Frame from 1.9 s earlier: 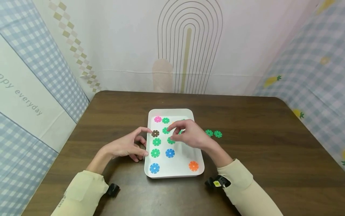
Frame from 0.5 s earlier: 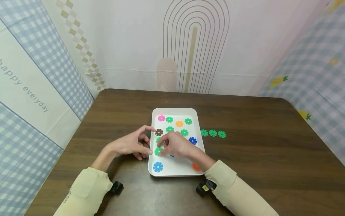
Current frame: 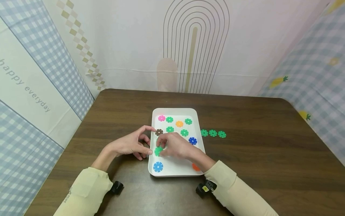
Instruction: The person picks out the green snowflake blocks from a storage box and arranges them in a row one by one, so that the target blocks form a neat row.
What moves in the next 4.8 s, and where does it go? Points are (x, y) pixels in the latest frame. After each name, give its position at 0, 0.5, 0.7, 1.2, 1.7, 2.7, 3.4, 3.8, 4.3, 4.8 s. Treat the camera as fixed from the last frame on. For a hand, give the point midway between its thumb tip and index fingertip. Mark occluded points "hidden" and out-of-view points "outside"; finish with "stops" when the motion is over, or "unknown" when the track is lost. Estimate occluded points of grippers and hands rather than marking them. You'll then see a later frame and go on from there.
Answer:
green snowflake block: (158, 152) (157, 152) (157, 153) (158, 148) (168, 139) (200, 127) (223, 126) (229, 128) (230, 130) (233, 134)
right hand: (160, 151) (158, 152) (158, 152) (160, 147) (169, 137) (202, 126) (224, 127) (230, 128) (232, 130) (236, 133)

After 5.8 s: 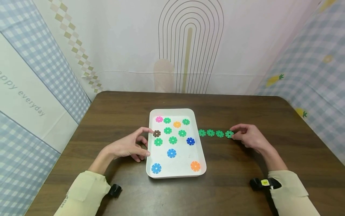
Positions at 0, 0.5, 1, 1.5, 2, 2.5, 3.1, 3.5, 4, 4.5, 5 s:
right hand: (232, 133) (232, 133) (232, 133) (217, 122) (188, 129) (176, 133) (171, 138) stops

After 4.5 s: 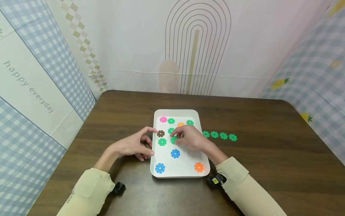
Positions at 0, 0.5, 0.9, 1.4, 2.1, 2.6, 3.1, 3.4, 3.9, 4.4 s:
green snowflake block: (175, 140) (175, 140) (174, 140) (174, 139) (174, 133) (184, 130) (194, 129) (202, 129) (213, 129) (227, 130)
right hand: (174, 140) (174, 139) (173, 139) (173, 138) (176, 132) (185, 129) (196, 129) (204, 129) (215, 128) (229, 129)

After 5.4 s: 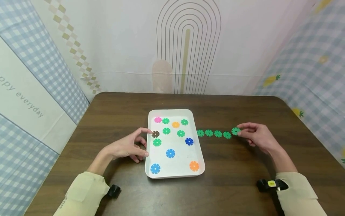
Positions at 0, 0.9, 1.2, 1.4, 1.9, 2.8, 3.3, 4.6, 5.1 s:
right hand: (238, 130) (238, 134) (238, 134) (237, 134) (233, 125) (179, 130) (165, 134) (159, 141) (159, 142)

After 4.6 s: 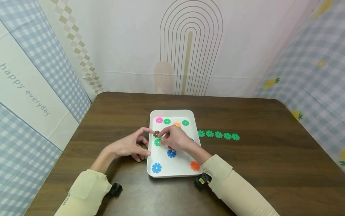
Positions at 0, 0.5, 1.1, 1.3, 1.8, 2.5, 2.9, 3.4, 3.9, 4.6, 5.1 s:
green snowflake block: (158, 142) (158, 142) (159, 142) (160, 142) (159, 143) (157, 142) (157, 139) (161, 134) (167, 131) (179, 129) (188, 128)
right hand: (160, 141) (160, 142) (160, 143) (160, 142) (160, 143) (158, 142) (158, 138) (161, 134) (167, 131) (179, 129) (190, 127)

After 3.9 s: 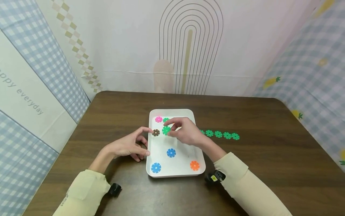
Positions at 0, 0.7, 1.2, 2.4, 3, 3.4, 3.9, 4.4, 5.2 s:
green snowflake block: (167, 130) (178, 128) (188, 127) (209, 129) (225, 126) (238, 126) (245, 130) (246, 134) (244, 135)
right hand: (167, 131) (179, 128) (189, 127) (211, 129) (226, 126) (239, 126) (245, 130) (247, 134) (246, 134)

